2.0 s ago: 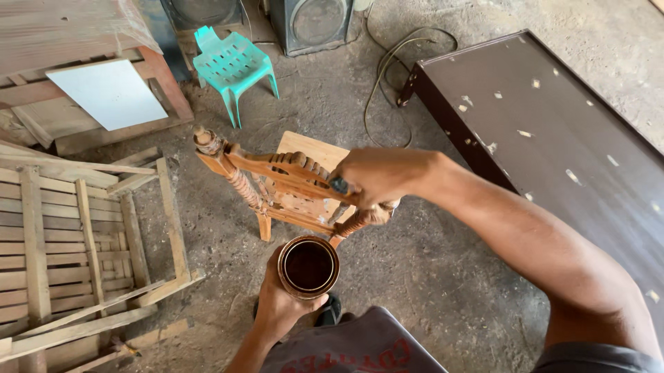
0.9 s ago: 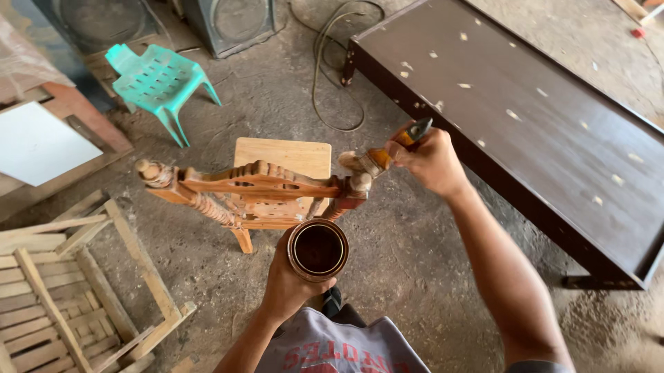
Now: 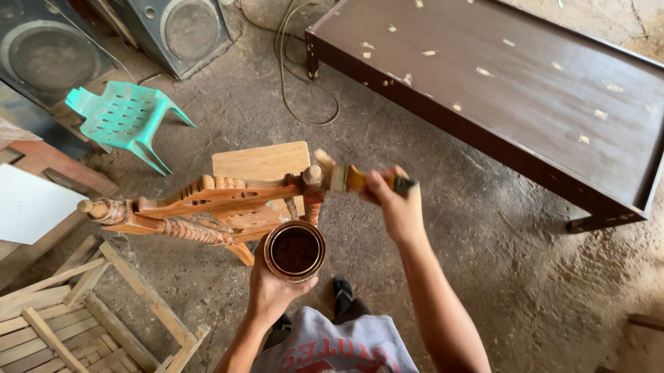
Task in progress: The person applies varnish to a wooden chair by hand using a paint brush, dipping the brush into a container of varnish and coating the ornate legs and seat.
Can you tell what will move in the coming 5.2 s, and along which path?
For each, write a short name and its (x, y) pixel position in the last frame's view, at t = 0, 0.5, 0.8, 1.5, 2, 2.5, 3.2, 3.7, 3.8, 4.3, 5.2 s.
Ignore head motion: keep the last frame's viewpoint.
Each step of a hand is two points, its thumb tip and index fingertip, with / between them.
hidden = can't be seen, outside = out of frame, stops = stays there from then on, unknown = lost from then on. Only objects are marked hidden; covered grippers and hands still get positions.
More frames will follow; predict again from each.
paint brush with orange and black handle: (357, 180) (370, 171) (363, 139) (329, 140) (323, 153) (322, 190) (320, 214) (376, 198) (344, 213) (320, 112) (350, 145)
open orange can of varnish: (295, 251) (291, 252) (287, 257) (287, 261) (283, 260) (286, 257) (282, 257) (289, 259) (291, 259) (291, 266) (289, 259)
left hand: (317, 277)/(285, 232) (313, 277)/(276, 230) (308, 282)/(272, 236) (307, 287)/(270, 239) (304, 285)/(266, 239) (306, 283)/(270, 236) (306, 282)/(272, 234) (309, 284)/(274, 237) (311, 285)/(277, 238) (315, 288)/(275, 244) (310, 283)/(271, 236)
right hand: (379, 173)/(376, 178) (384, 168)/(389, 158) (367, 141)/(375, 131) (340, 124)/(351, 119) (332, 141)/(336, 130) (322, 203)/(334, 198) (325, 249)/(318, 238) (379, 221)/(382, 208) (370, 234)/(368, 223) (329, 104)/(333, 96) (367, 120)/(378, 120)

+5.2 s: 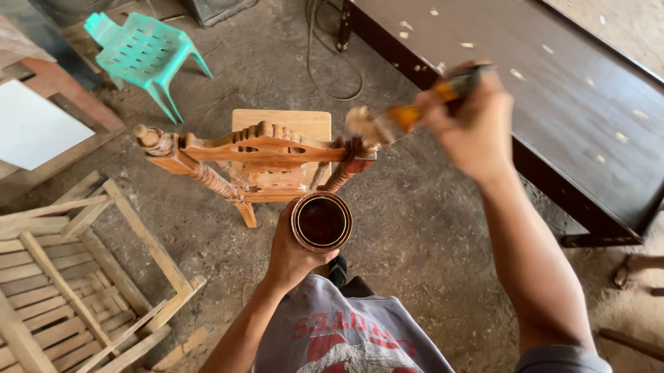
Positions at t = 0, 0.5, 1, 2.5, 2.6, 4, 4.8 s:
paint brush with orange and black handle: (409, 115) (385, 106) (323, 132) (437, 170) (447, 168) (380, 190) (361, 216)
open orange can of varnish: (322, 222) (295, 238) (262, 244) (297, 221) (300, 218) (283, 244) (315, 238)
left hand: (339, 249)/(307, 197) (311, 261)/(286, 212) (278, 271)/(246, 219) (315, 244)/(289, 199) (319, 243)/(291, 199) (308, 262)/(278, 227) (328, 264)/(314, 229)
right hand: (434, 91)/(444, 92) (382, 92)/(399, 95) (326, 133)/(338, 122) (460, 170)/(457, 173) (465, 173)/(461, 175) (397, 198)/(394, 200) (371, 226)/(368, 227)

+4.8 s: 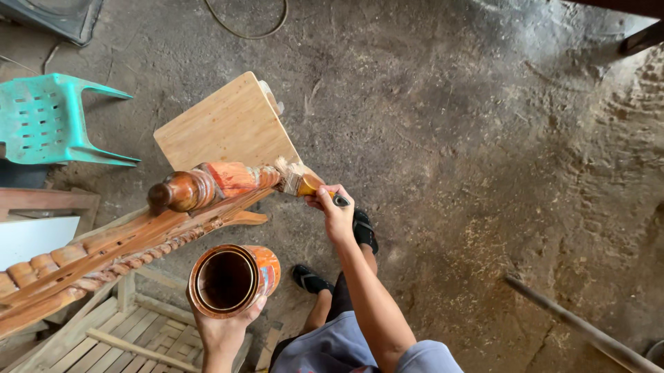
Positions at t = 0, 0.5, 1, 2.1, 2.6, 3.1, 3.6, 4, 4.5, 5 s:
paint brush with orange and black handle: (308, 185) (315, 177) (312, 172) (309, 197) (245, 335) outside outside outside outside outside
open orange can of varnish: (232, 279) (240, 262) (252, 253) (227, 298) outside outside outside outside outside outside
left hand: (264, 298)/(228, 268) (270, 277)/(234, 247) (281, 270)/(241, 240) (259, 313)/(197, 288) outside outside outside outside outside outside
right hand: (324, 191)/(323, 192) (327, 168)/(326, 172) (323, 160)/(321, 166) (327, 202)/(327, 196) (258, 348)/(260, 327) outside outside outside outside outside

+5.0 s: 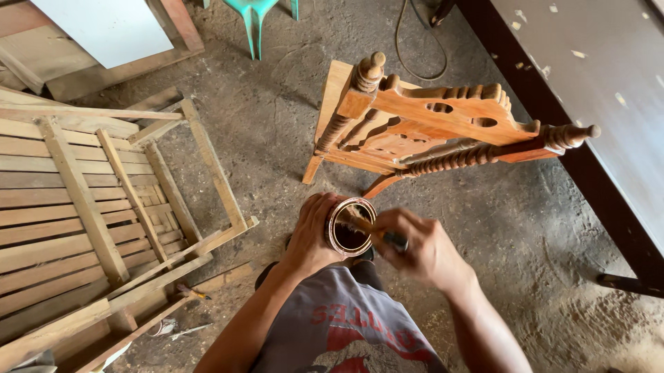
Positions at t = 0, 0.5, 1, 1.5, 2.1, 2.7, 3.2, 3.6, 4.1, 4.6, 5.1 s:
paint brush with orange and black handle: (369, 227) (379, 214) (392, 212) (404, 202) (424, 196) (393, 211) (375, 169) (353, 155) (335, 160) (324, 166) (320, 169)
open orange can of varnish: (351, 226) (346, 225) (337, 211) (328, 195) (346, 191) (326, 187) (273, 205) (272, 204) (270, 206) (266, 204) (272, 204)
left hand: (353, 247)/(332, 196) (350, 249)/(328, 196) (347, 234)/(320, 187) (346, 214)/(310, 172) (366, 216)/(334, 172) (342, 209)/(321, 165) (289, 231)/(264, 182) (288, 231)/(263, 183) (286, 226)/(259, 185) (283, 224)/(252, 183) (286, 226)/(259, 184)
right hand: (371, 239)/(378, 229) (378, 211)/(387, 207) (398, 206)/(401, 200) (420, 201)/(418, 193) (438, 202)/(435, 194) (407, 214)/(404, 206) (375, 185)/(383, 178) (348, 168)/(353, 164) (332, 176)/(329, 170) (320, 182)/(316, 173) (316, 183)/(314, 173)

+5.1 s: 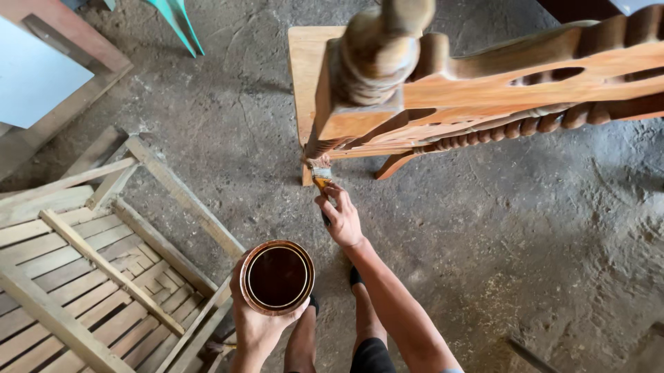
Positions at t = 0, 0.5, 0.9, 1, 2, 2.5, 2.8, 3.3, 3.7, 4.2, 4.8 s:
paint brush with orange and black handle: (323, 186) (355, 196) (355, 167) (359, 158) (369, 172) (346, 191) (336, 192) (339, 185) (356, 174) (348, 192) (388, 174)
open orange can of varnish: (277, 277) (309, 270) (325, 266) (326, 265) (361, 276) (322, 263) (293, 248) (293, 247) (289, 260) (288, 271) (308, 290)
left hand: (307, 297)/(248, 256) (337, 293)/(287, 249) (355, 290)/(321, 250) (359, 289)/(322, 248) (395, 294)/(357, 256) (353, 283)/(313, 238) (324, 280)/(288, 235) (319, 275)/(287, 231) (318, 290)/(289, 246) (318, 296)/(283, 254) (342, 319)/(308, 273)
right hand: (324, 206)/(317, 196) (362, 200)/(363, 196) (367, 167)/(364, 165) (373, 162)/(369, 159) (376, 178)/(372, 178) (355, 195)/(352, 195) (345, 195)/(344, 195) (348, 194)/(347, 192) (362, 174)/(363, 174) (356, 194)/(350, 193) (399, 183)/(393, 178)

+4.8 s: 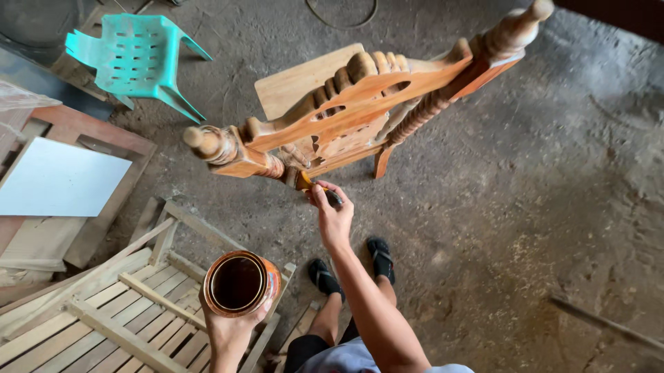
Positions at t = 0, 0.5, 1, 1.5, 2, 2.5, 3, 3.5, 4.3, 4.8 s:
paint brush with orange and black handle: (309, 185) (308, 195) (318, 186) (300, 189) (289, 194) (299, 181) (307, 183) (303, 161) (297, 186) (278, 204)
open orange can of varnish: (240, 283) (230, 294) (224, 299) (206, 309) (200, 310) (197, 310) (199, 304) (191, 311) (183, 319) (180, 316)
left hand: (269, 300)/(239, 271) (262, 312)/(220, 281) (255, 317)/(210, 286) (239, 323)/(194, 293) (234, 328)/(198, 297) (232, 330)/(192, 297) (233, 321)/(200, 291) (220, 328)/(192, 291) (213, 336)/(173, 304) (217, 331)/(161, 301)
right hand: (318, 191)/(317, 187) (322, 199)/(320, 201) (322, 202)/(326, 200) (306, 193)/(310, 192) (298, 198)/(302, 197) (310, 189)/(313, 185) (313, 195)/(318, 193) (318, 166)/(320, 164) (307, 205)/(305, 199) (284, 221)/(286, 218)

